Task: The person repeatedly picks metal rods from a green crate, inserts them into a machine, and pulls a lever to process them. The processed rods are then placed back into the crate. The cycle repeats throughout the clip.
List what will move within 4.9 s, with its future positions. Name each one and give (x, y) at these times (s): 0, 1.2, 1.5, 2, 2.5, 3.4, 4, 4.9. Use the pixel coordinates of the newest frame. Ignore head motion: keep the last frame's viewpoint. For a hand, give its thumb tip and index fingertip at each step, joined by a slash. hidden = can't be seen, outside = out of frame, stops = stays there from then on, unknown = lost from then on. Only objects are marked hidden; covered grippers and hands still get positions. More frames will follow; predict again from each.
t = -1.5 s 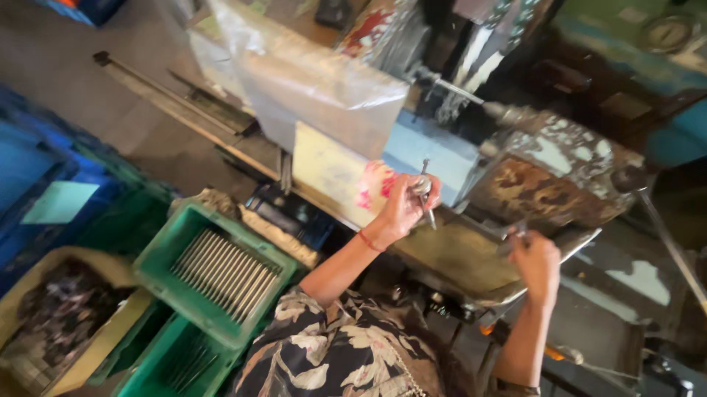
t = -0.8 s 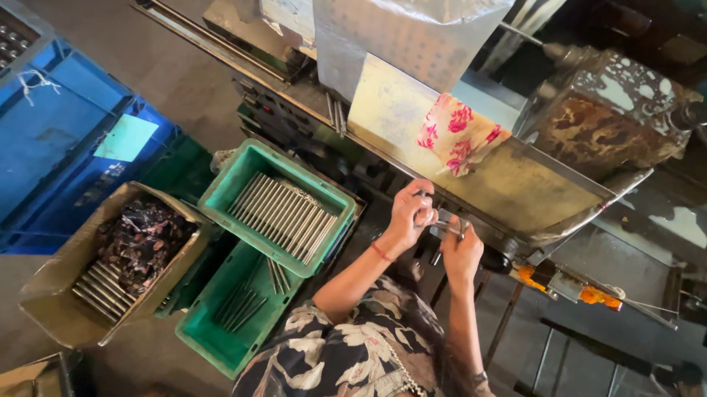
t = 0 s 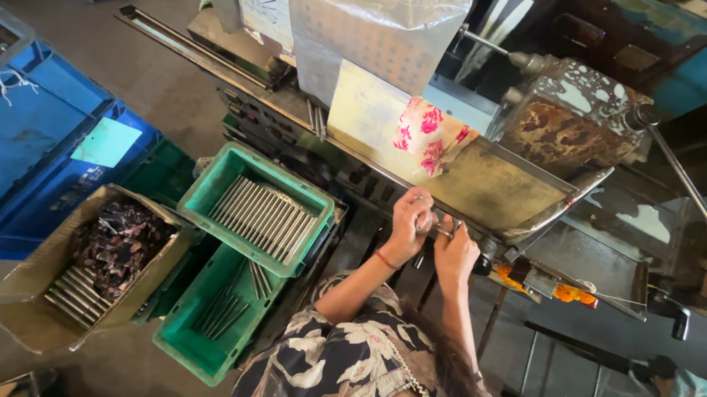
steel rod: (440, 228) (426, 216) (431, 227) (428, 216) (441, 232) (436, 227) (449, 234) (447, 235)
metal drive dog clamp: (422, 217) (394, 207) (409, 217) (397, 212) (411, 222) (412, 216) (426, 220) (421, 227)
flat metal snap gauge: (449, 228) (464, 231) (453, 230) (473, 232) (439, 231) (459, 229) (468, 237) (472, 238)
left hand: (428, 201)/(429, 200) (390, 180)/(388, 192) (409, 188)/(406, 202) (395, 183)/(393, 192) (409, 193)/(404, 206) (416, 189)/(410, 200) (434, 198)/(428, 205) (432, 202)/(432, 208)
right hand: (446, 218)/(449, 230) (464, 230)/(463, 238) (450, 226)/(454, 236) (474, 228)/(473, 237) (439, 231)/(445, 239) (458, 227)/(459, 237) (465, 229)/(469, 239) (471, 230)/(475, 244)

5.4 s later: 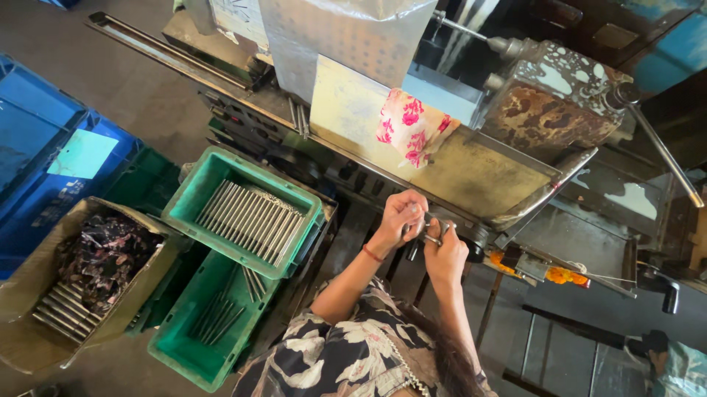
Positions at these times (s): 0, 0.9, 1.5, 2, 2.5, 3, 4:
steel rod: (424, 225) (366, 225) (430, 251) (405, 214) (428, 207) (435, 201) (382, 214)
metal drive dog clamp: (409, 221) (347, 201) (426, 215) (389, 187) (408, 185) (414, 181) (357, 190)
flat metal snap gauge: (435, 229) (541, 158) (531, 157) stops
left hand: (417, 206)/(423, 211) (343, 180)/(343, 187) (443, 217)/(450, 224) (404, 180)/(402, 186) (417, 171)/(420, 181) (421, 166)/(423, 176) (365, 177)/(371, 186)
right hand: (433, 221)/(438, 229) (536, 147)/(546, 152) (444, 232)/(446, 222) (629, 279)/(643, 292) (634, 270)/(652, 296) (628, 276)/(643, 293) (572, 323)/(565, 323)

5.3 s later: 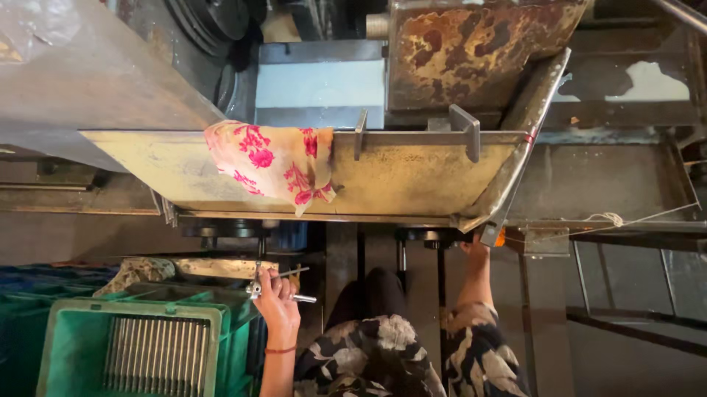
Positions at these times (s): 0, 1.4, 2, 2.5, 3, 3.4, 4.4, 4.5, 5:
steel rod: (294, 298) (290, 294) (292, 292) (289, 291) (306, 280) (286, 297) (353, 269) (312, 272) (152, 385)
metal drive dog clamp: (256, 289) (251, 285) (252, 284) (249, 283) (276, 263) (271, 260) (360, 235) (330, 240) (202, 327)
left hand: (261, 269)/(272, 276) (255, 264)/(269, 273) (258, 264)/(271, 272) (254, 262)/(265, 270) (282, 246)/(292, 253) (283, 244)/(293, 255) (373, 240)/(364, 234) (346, 246)/(326, 239) (214, 303)/(225, 325)
right hand: (494, 224)/(482, 222) (475, 204)/(471, 207) (482, 207)/(471, 209) (483, 227)/(466, 220) (447, 219)/(431, 218) (518, 236)/(498, 237) (358, 249)/(349, 229) (346, 247)/(335, 229) (240, 299)/(245, 312)

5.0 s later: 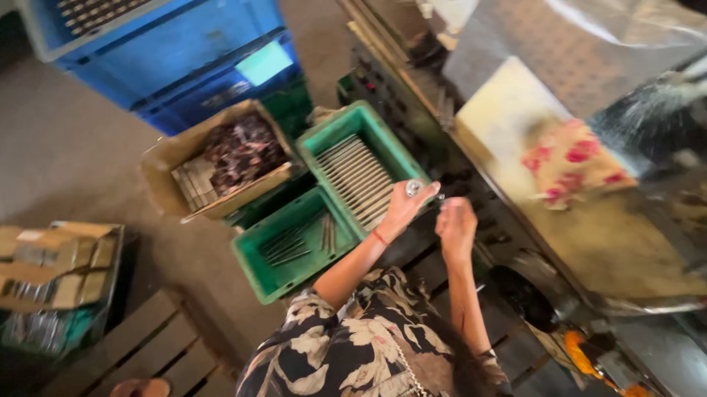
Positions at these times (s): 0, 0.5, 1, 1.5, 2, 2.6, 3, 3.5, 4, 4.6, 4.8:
steel rod: (413, 190) (374, 182) (370, 170) (396, 209) (386, 213) stops
steel rod: hidden hidden hidden hidden (326, 231) (323, 215) (392, 212) (465, 255) (454, 263) (487, 278) (478, 288)
metal drive dog clamp: (416, 190) (385, 184) (381, 172) (469, 158) (477, 247) (449, 244) (415, 213) (473, 257) (501, 244) (523, 268) (532, 272)
left hand: (435, 186)/(423, 202) (403, 176)/(387, 192) (391, 158)/(387, 177) (404, 209)/(402, 207) (326, 229)/(326, 233) (334, 222)/(333, 228) (396, 218)/(399, 203) (467, 268)/(475, 250) (515, 258)/(508, 254) (540, 289)/(535, 278) (543, 287)/(540, 282)
right hand: (458, 200)/(447, 208) (425, 187)/(415, 197) (404, 176)/(404, 172) (486, 171)/(487, 171) (493, 256)/(494, 258) (462, 255)/(465, 253) (436, 228)/(434, 221) (497, 256)/(482, 264) (516, 271)/(522, 268) (529, 306)/(524, 299) (521, 316)/(511, 313)

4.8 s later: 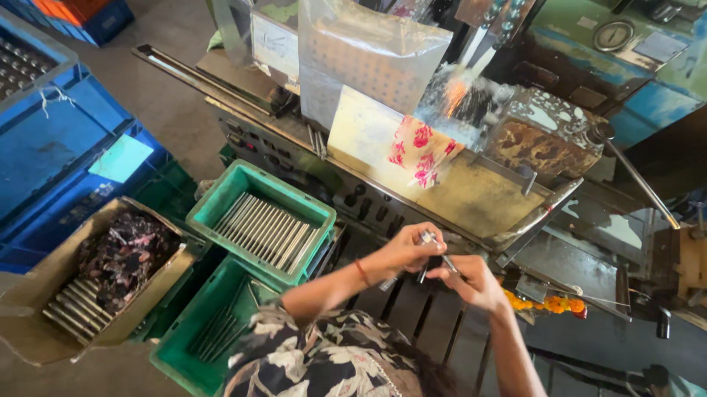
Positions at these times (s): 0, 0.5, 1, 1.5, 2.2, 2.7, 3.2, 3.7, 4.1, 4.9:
steel rod: hidden hidden hidden hidden hidden hidden hidden hidden (459, 78) (477, 80)
steel rod: (398, 273) (400, 284) (409, 282) (360, 264) (383, 209) (465, 119) (466, 106) (463, 105) (465, 102) (474, 79)
metal drive dog clamp: (430, 240) (429, 248) (443, 250) (342, 234) (384, 182) (463, 101) (452, 85) (450, 84) (452, 83) (454, 67)
metal drive dog clamp: hidden hidden hidden hidden hidden hidden hidden hidden (442, 70) (463, 65)
long steel tailstock lever: (643, 183) (643, 183) (643, 183) (643, 183) (643, 183) (643, 183) (630, 185) (630, 188) (627, 191) (632, 187)
left hand: (441, 247)/(438, 245) (444, 251)/(437, 251) (435, 242)/(433, 244) (337, 224)/(338, 242) (386, 171)/(388, 173) (481, 84)/(470, 94) (465, 69)/(454, 68) (463, 67)/(450, 69) (467, 63)/(457, 63) (482, 55)/(467, 54)
right hand: (438, 279)/(432, 282) (445, 271)/(441, 288) (451, 274)/(457, 284) (466, 277)/(467, 291) (430, 178)/(423, 177) (580, 202)/(574, 195) (669, 206)/(662, 225) (671, 210)/(665, 224) (667, 214)/(659, 233) (680, 214)/(670, 227)

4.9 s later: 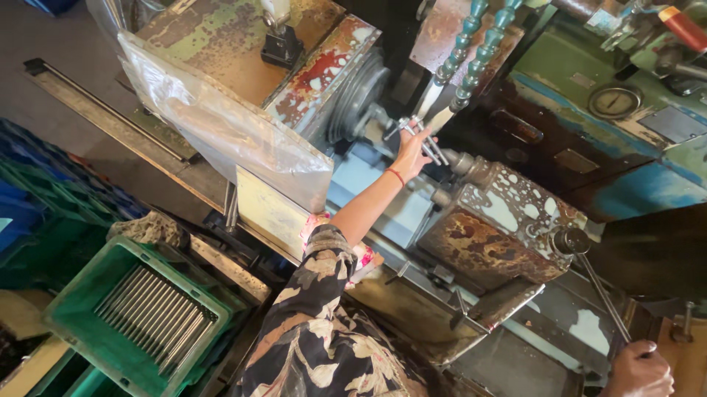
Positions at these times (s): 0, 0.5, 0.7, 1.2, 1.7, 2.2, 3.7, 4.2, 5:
steel rod: (431, 144) (410, 146) (406, 142) (406, 141) (431, 159) (388, 280) (402, 349) (402, 343) (381, 330)
steel rod: (424, 147) (414, 139) (415, 136) (417, 138) (411, 135) stops
metal drive dog clamp: (414, 124) (386, 133) (384, 131) (383, 130) (416, 118) (366, 260) (385, 332) (376, 329) (356, 317)
flat metal snap gauge: (458, 309) (458, 309) (458, 309) (458, 309) (489, 320) (418, 321) (404, 372) (386, 375) (388, 371)
long steel tailstock lever: (604, 300) (605, 299) (602, 302) (600, 309) (610, 321) stops
left hand: (437, 116)/(422, 109) (414, 116)/(399, 112) (414, 113)/(396, 109) (414, 113)/(398, 107) (434, 111)/(434, 127) (373, 248)/(383, 232) (401, 316)/(398, 315) (385, 301)/(389, 301) (360, 284)/(358, 293)
right hand: (656, 347)/(642, 356) (656, 348)/(632, 364) (644, 339)/(637, 349) (639, 352)/(626, 366) (494, 319)/(506, 304) (439, 311)/(434, 305) (415, 337)/(419, 350) (399, 340)/(403, 343) (399, 337)/(404, 344)

